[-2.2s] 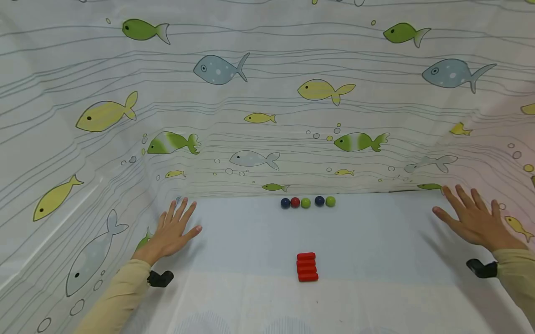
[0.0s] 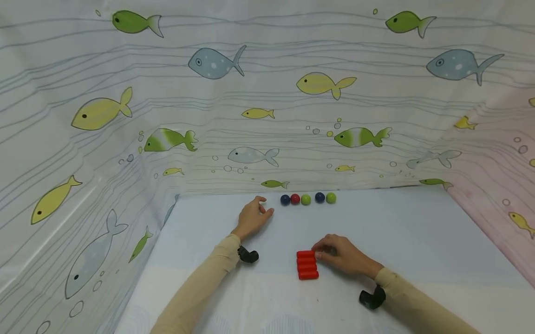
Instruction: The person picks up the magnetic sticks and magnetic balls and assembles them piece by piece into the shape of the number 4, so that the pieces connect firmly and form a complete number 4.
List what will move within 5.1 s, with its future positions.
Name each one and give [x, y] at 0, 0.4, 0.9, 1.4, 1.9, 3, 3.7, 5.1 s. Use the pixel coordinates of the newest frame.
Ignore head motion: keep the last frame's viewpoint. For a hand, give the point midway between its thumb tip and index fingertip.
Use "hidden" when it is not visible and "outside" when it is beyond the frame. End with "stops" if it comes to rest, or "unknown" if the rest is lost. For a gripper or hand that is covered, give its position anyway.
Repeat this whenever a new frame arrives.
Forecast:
blue magnetic ball: [285, 199] [285, 199] [285, 199] [285, 199] [283, 199] [279, 217] [279, 229] [280, 231]
red magnetic stick: [305, 254] [305, 254] [305, 253] [305, 251] [305, 250] [306, 237] [301, 231] [293, 232]
left hand: [264, 205] [270, 199] [276, 197] [280, 197] [281, 199] [275, 217] [276, 231] [277, 233]
right hand: [310, 255] [308, 253] [307, 252] [307, 251] [307, 250] [308, 236] [303, 232] [295, 233]

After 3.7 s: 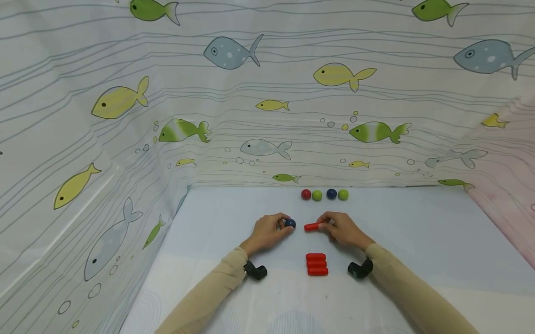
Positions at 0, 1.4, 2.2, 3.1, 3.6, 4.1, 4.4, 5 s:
blue magnetic ball: [332, 194] [332, 194] [332, 194] [330, 194] [331, 201] [332, 213] [327, 219] [317, 227]
right hand: [315, 227] [306, 228] [327, 201] [327, 195] [328, 202] [329, 215] [324, 222] [314, 230]

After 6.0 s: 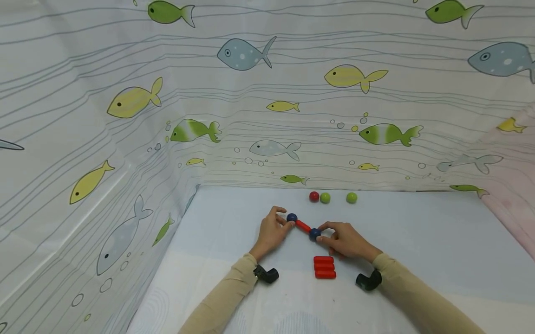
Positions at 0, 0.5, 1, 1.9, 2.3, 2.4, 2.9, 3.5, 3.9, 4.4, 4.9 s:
blue magnetic ball: [292, 219] [293, 211] stops
blue magnetic ball: [315, 235] [298, 236] [301, 236] [298, 234] stops
red magnetic stick: [324, 260] [324, 260] [322, 260] [321, 247] [317, 239] [316, 237] [313, 235] stops
left hand: [286, 218] [288, 218] [293, 226] [292, 225] [292, 225] [292, 225] [292, 225] [293, 226] [297, 232] stops
right hand: [313, 238] [306, 243] [323, 259] [322, 248] [318, 242] [317, 239] [314, 237] [315, 236] [315, 236] [315, 235] [317, 229]

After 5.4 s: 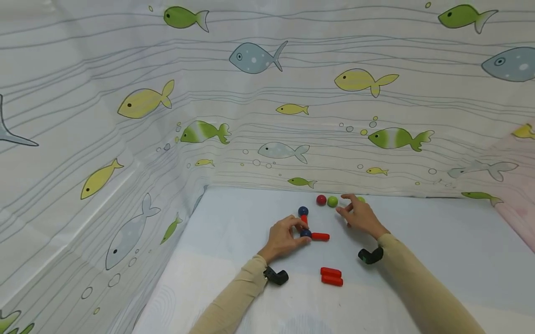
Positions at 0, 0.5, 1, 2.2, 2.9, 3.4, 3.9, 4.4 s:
green magnetic ball: [333, 201] [333, 201] [326, 203] [323, 208] [338, 226] [335, 235] stops
right hand: [335, 204] [332, 200] [331, 201] [316, 213] [332, 229] [329, 238] [327, 234] [331, 253]

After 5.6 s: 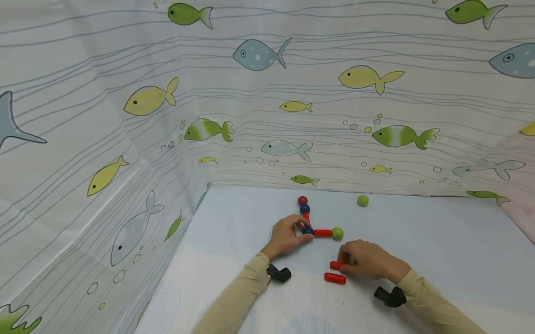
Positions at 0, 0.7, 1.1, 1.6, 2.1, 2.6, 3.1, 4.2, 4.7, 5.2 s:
red magnetic stick: [338, 265] [348, 225] [339, 213] [336, 217] stops
right hand: [337, 270] [344, 230] [336, 217] [334, 220] [334, 223] [333, 223] [333, 222] [305, 194] [297, 200] [304, 201]

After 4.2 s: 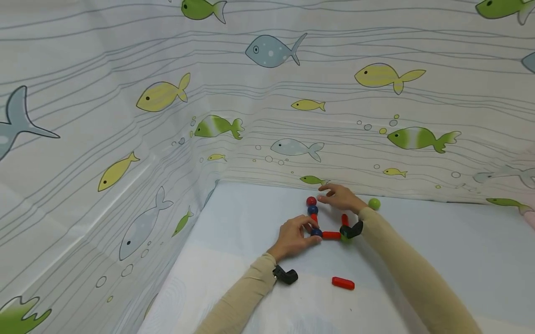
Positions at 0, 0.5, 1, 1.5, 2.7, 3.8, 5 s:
red magnetic ball: [311, 201] [311, 201] [317, 200] [335, 205] [344, 212] stops
right hand: [314, 195] [306, 200] [313, 202] [332, 204] [340, 213] [340, 216] [338, 258]

